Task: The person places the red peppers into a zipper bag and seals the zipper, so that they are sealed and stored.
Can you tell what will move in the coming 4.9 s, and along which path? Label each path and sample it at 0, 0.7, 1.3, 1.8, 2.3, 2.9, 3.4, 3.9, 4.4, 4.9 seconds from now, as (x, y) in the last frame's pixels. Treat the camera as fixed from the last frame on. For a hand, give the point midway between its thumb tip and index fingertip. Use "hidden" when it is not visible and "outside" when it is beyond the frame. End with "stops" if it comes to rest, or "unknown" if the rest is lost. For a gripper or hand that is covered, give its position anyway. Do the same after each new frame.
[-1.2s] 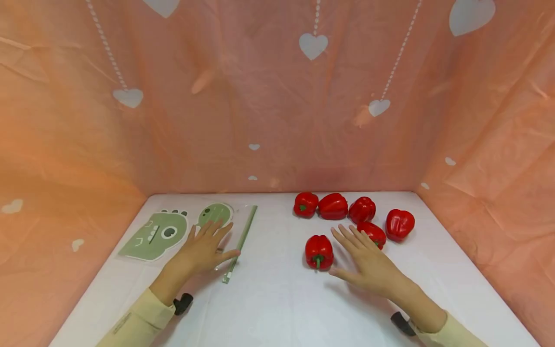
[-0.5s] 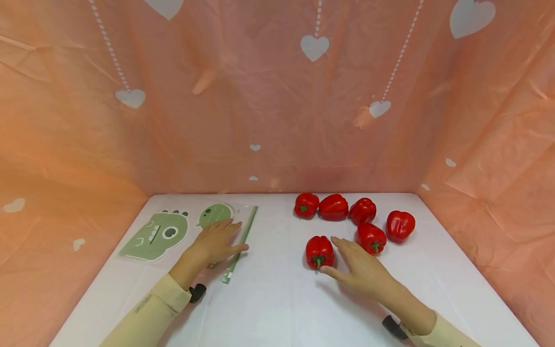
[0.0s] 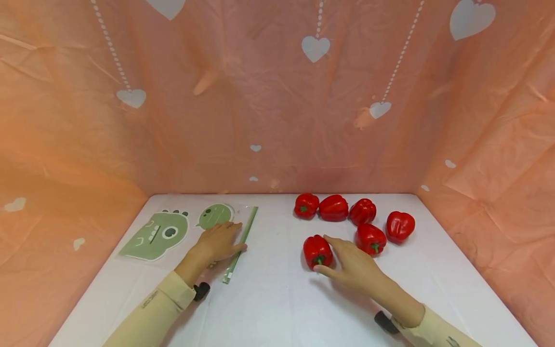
clear zipper bag with green dinosaur print: (190, 236) (190, 237) (186, 238) (189, 238) (200, 239) (203, 240) (206, 240) (211, 240) (216, 238) (218, 238)
red bell pepper: (317, 252) (310, 250) (305, 248) (296, 239) (284, 234) (269, 233) (270, 236) (270, 240) (264, 238) (260, 235)
left hand: (240, 236) (237, 239) (232, 243) (234, 243) (243, 244) (246, 247) (246, 243) (247, 234) (252, 231) (251, 230)
right hand: (317, 254) (306, 253) (305, 252) (298, 241) (287, 237) (272, 236) (272, 239) (272, 242) (270, 238) (265, 236)

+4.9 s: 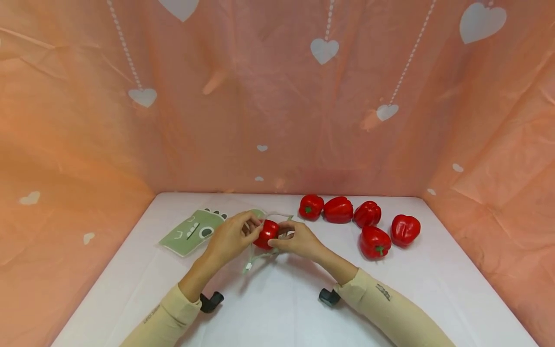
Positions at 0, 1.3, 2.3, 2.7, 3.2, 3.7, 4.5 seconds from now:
red bell pepper: (265, 234) (256, 228) stops
right hand: (270, 236) (271, 236) (304, 235) (325, 235) (348, 233) (363, 235) (374, 239)

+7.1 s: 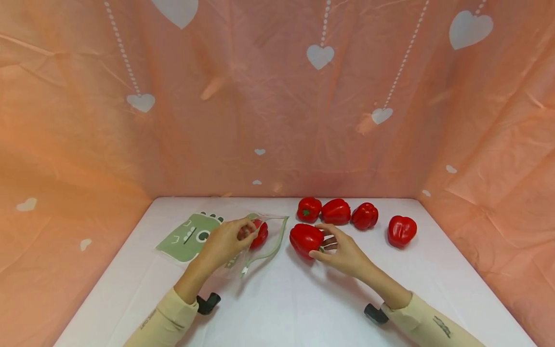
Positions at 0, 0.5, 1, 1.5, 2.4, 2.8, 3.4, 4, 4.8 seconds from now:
red bell pepper: (307, 241) (293, 241) (282, 243) (277, 244) (271, 236) (269, 233) stops
right hand: (309, 241) (295, 241) (287, 242) (283, 244) (277, 237) stops

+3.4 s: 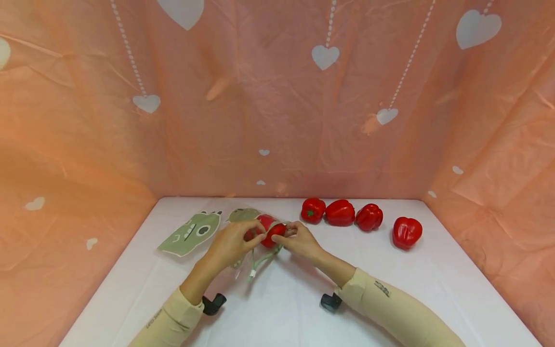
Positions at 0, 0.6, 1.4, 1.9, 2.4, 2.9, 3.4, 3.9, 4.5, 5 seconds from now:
right hand: (276, 235) (275, 234) (277, 238) (289, 239) (314, 238) (338, 237) (369, 232) (385, 234) (393, 232) (397, 234)

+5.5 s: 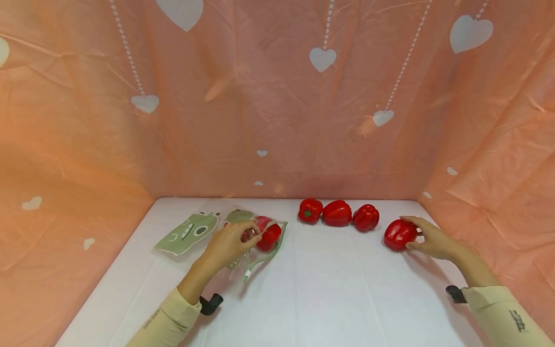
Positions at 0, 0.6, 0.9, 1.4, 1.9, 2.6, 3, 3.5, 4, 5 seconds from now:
red bell pepper: (401, 234) (396, 236) (389, 237) (364, 237) (334, 238) (308, 239) (298, 238) (291, 238) (282, 241) (283, 243)
right hand: (400, 234) (401, 236) (394, 237) (370, 237) (340, 238) (314, 241) (304, 239) (297, 239) (290, 242) (289, 245)

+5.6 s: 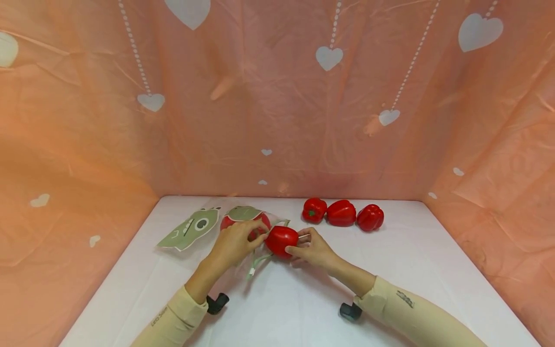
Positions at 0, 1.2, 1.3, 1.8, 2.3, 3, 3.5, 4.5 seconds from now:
red bell pepper: (282, 241) (275, 233) (275, 233) (273, 232) (272, 230) (267, 228) stops
right hand: (290, 242) (281, 235) (280, 235) (278, 235) (278, 234) (272, 232) (270, 232) (295, 233)

